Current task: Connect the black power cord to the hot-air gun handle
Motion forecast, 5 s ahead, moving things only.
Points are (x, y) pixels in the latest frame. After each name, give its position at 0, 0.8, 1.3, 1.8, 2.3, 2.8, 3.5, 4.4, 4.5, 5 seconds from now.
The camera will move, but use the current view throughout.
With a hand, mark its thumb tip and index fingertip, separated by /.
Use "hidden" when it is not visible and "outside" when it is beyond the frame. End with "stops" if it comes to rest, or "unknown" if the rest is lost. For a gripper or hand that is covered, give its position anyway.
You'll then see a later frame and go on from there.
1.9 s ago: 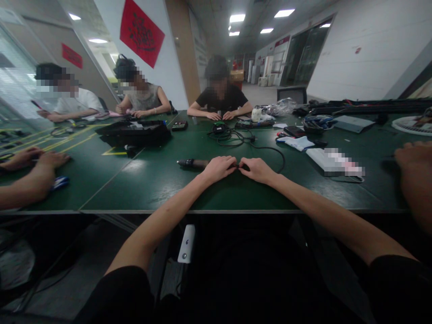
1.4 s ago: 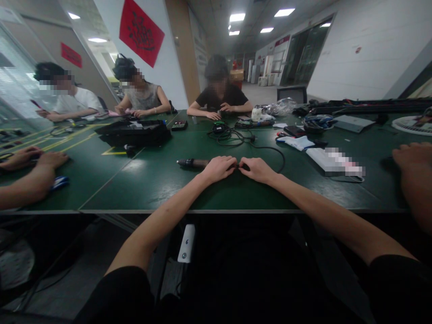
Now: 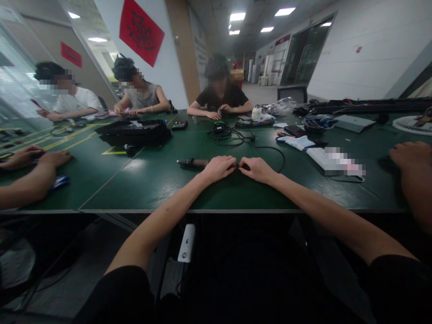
dark hot-air gun handle: (202, 164) (202, 164) (202, 164) (202, 164) (202, 163) (195, 163) (126, 173) (144, 171) (153, 169) (206, 162)
black power cord: (273, 148) (273, 147) (273, 147) (273, 148) (273, 147) (268, 147) (205, 155) (219, 152) (228, 151) (278, 147)
left hand: (235, 168)/(234, 167) (233, 169)/(234, 166) (233, 169)/(234, 166) (234, 168)/(234, 166) (233, 168)/(234, 166) (227, 161)/(227, 160) (162, 153)/(159, 154) (204, 155)/(204, 159) (214, 158)/(214, 162) (248, 182)/(249, 182)

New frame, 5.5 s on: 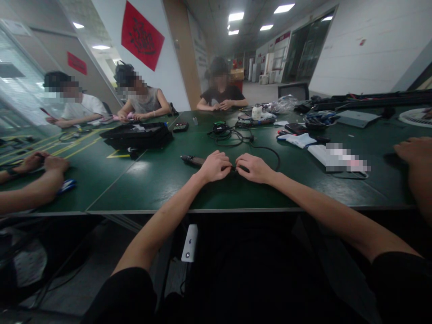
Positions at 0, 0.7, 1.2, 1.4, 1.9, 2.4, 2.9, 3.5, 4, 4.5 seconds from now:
black power cord: (271, 149) (270, 149) (271, 147) (268, 148) (269, 152) (271, 156) (275, 157) stops
left hand: (231, 168)/(231, 171) (226, 167)/(228, 166) (229, 168)/(232, 164) (231, 168)/(232, 164) (232, 171)/(233, 168) (236, 179)/(238, 174) (240, 182)/(243, 178) (239, 177)/(240, 173) stops
right hand: (238, 168)/(236, 169) (239, 167)/(238, 171) (239, 166)/(237, 167) (238, 166)/(237, 168) (239, 169)/(240, 172) (245, 178)/(246, 184) (246, 178)/(247, 182) (246, 174)/(247, 179) (245, 176)/(245, 180) (247, 178)/(244, 179)

